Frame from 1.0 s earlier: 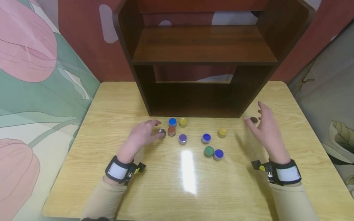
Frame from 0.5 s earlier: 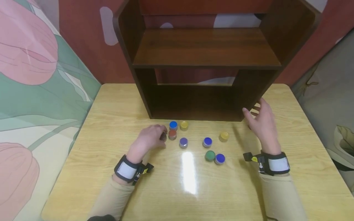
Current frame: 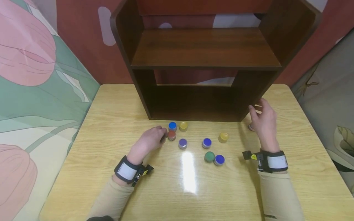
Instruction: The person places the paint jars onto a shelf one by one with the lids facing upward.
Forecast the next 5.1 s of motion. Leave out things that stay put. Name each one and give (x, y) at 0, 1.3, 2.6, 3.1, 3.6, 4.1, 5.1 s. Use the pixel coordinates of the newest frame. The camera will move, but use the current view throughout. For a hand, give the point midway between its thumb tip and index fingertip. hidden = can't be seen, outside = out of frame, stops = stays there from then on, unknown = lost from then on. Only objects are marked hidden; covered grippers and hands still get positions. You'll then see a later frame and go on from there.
dark brown paint jar: (163, 136) (161, 132) (161, 127) (160, 124) (160, 123) (160, 120) (162, 120)
left hand: (164, 140) (165, 134) (166, 127) (165, 125) (165, 124) (166, 118) (167, 120)

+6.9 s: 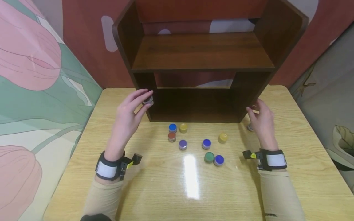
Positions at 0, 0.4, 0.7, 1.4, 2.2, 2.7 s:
dark brown paint jar: (148, 99) (144, 92) (141, 83) (143, 68) (147, 60) (149, 58)
left hand: (152, 99) (149, 90) (146, 81) (148, 65) (152, 56) (154, 54)

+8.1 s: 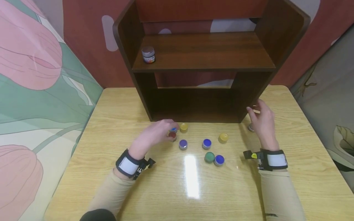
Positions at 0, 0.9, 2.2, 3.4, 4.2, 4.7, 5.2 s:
red paint jar: (172, 136) (172, 136) (173, 137) (174, 132) (176, 126) (177, 123) (177, 118)
left hand: (178, 136) (174, 138) (175, 138) (180, 134) (181, 128) (182, 124) (181, 119)

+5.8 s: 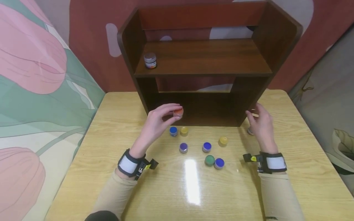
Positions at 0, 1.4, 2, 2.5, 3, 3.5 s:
red paint jar: (178, 112) (179, 91) (176, 84) (176, 80) (175, 72) (177, 67)
left hand: (182, 113) (183, 91) (181, 84) (181, 80) (180, 72) (181, 66)

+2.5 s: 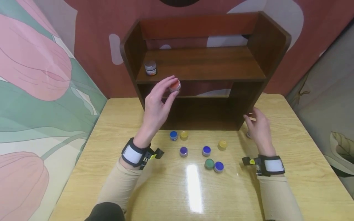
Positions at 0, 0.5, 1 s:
red paint jar: (174, 86) (174, 78) (175, 73)
left hand: (179, 86) (178, 78) (179, 72)

